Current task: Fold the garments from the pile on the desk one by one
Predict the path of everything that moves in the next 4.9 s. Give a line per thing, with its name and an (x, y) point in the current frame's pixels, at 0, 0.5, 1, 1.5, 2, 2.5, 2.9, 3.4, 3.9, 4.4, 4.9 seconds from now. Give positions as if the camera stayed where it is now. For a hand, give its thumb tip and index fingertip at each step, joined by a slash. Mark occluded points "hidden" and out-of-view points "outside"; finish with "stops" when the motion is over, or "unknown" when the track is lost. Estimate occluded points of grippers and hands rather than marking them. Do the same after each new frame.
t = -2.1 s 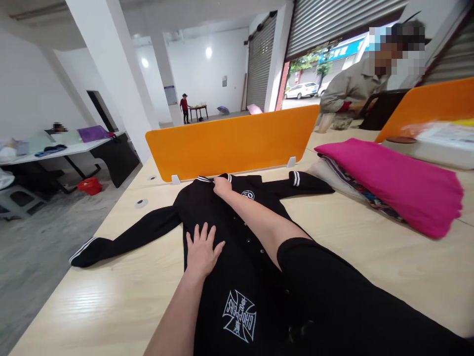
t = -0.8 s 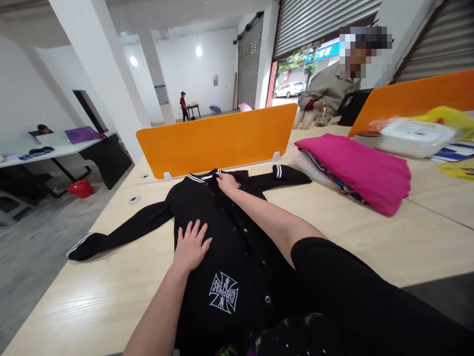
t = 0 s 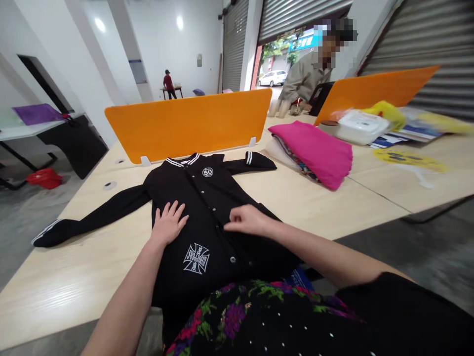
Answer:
left hand: (186, 217)/(184, 205) (201, 225)/(203, 212) (213, 234)/(214, 219) (227, 228)/(229, 229) (261, 244)/(258, 235) (264, 254)/(256, 244) (246, 264)/(242, 258) (231, 250)/(226, 243) (225, 260)/(229, 246) (242, 287)/(242, 275) (162, 280)/(159, 287)
right hand: (225, 223)/(231, 223) (245, 216)/(250, 224) (239, 220)/(248, 228) (246, 221)/(250, 228) (241, 218)/(234, 223) (232, 200)/(226, 207) (227, 219)/(212, 224) (215, 216)/(225, 219) (210, 219)/(214, 216) (216, 221)/(219, 222) (207, 222)/(200, 211)

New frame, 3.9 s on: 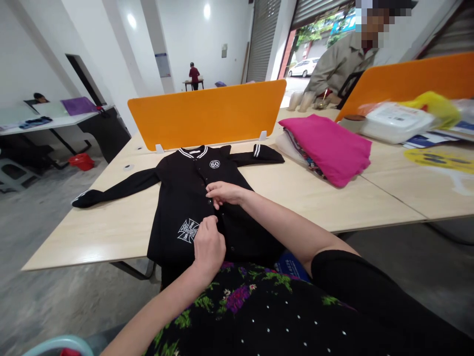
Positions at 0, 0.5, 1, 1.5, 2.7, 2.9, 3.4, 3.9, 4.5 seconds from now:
left hand: (214, 233)/(220, 223) (224, 256)/(227, 247) (162, 241)/(160, 247) (140, 248)/(136, 252) (198, 247)/(197, 253) (183, 245)/(181, 247) (176, 267)/(180, 262) (206, 268)/(213, 272) (216, 252)/(218, 252)
right hand: (207, 199)/(210, 197) (213, 203)/(216, 205) (205, 204)/(201, 194) (200, 205)/(199, 193) (210, 209)/(209, 211) (199, 213)/(204, 217) (181, 202)/(185, 205) (194, 208)/(199, 205) (210, 193)/(208, 191)

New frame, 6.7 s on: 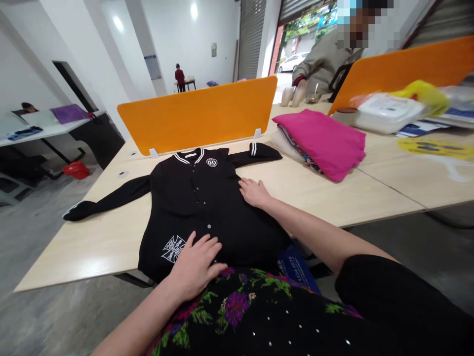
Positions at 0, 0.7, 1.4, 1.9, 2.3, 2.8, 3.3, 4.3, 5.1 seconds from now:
left hand: (220, 260)/(220, 242) (178, 184)/(173, 177) (175, 190)/(172, 184) (181, 222)/(183, 222) (184, 223)/(184, 218) (191, 217)/(193, 207) (199, 211)/(197, 198) (207, 185)/(204, 177) (209, 187)/(206, 178)
right hand: (241, 188)/(238, 185) (215, 169)/(215, 163) (195, 177)/(197, 168) (213, 185)/(212, 177) (213, 185)/(212, 177) (200, 234)/(205, 224) (213, 224)/(213, 225) (286, 252)/(283, 257) (320, 223)/(320, 232)

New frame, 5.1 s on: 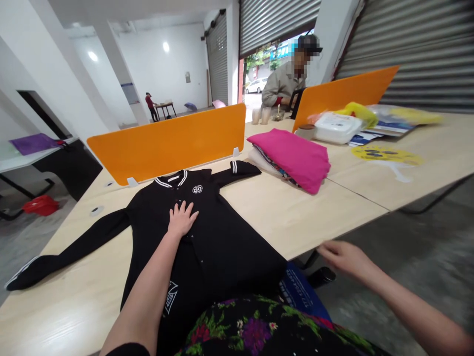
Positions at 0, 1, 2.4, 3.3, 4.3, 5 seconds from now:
black varsity jacket: (191, 237) (192, 240) (197, 243) (190, 250) (193, 240) (195, 242)
left hand: (196, 214)/(192, 204) (196, 215)/(192, 205) (155, 210)/(154, 212) (61, 223)/(68, 224) (155, 210)/(156, 208) (142, 218)/(143, 209)
right hand: (309, 242)/(311, 251) (283, 147)/(278, 147) (198, 200)/(197, 196) (186, 200)/(192, 192) (202, 187)/(196, 185) (191, 191)/(195, 181)

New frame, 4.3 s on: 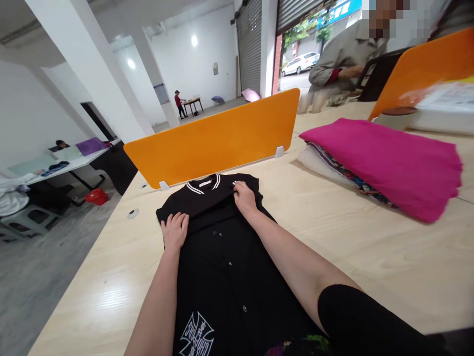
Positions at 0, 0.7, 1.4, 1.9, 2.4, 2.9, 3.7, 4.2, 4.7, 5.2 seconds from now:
black varsity jacket: (228, 259) (229, 261) (228, 262) (228, 262) (226, 258) (227, 259) (241, 332) (221, 240) (217, 226) (229, 270)
left hand: (185, 217)/(186, 214) (173, 224)/(174, 214) (187, 218)/(179, 212) (122, 304)/(125, 299) outside/(179, 355) outside outside (127, 219)/(138, 207) (167, 227)/(157, 223) (153, 274)/(150, 280)
right hand: (238, 194)/(230, 191) (224, 199)/(228, 186) (226, 202)/(233, 190) (354, 223)/(346, 223) (348, 350)/(329, 314) outside/(320, 334) outside (259, 165)/(245, 178) (249, 190)/(255, 186) (295, 232)/(290, 227)

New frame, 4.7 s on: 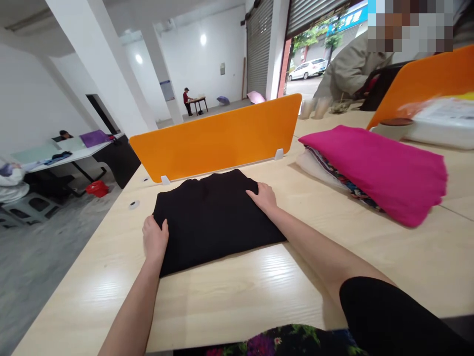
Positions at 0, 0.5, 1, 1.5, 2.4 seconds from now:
black varsity jacket: (215, 222) (223, 263) (227, 263) (225, 261) (221, 258)
left hand: (166, 219)/(157, 215) (151, 261)/(148, 266) (199, 211)/(200, 206) (193, 203)/(193, 199) (210, 243)/(208, 227)
right hand: (248, 189)/(253, 185) (288, 230)/(283, 226) (247, 200)/(243, 194) (251, 190)/(248, 188) (284, 208)/(289, 210)

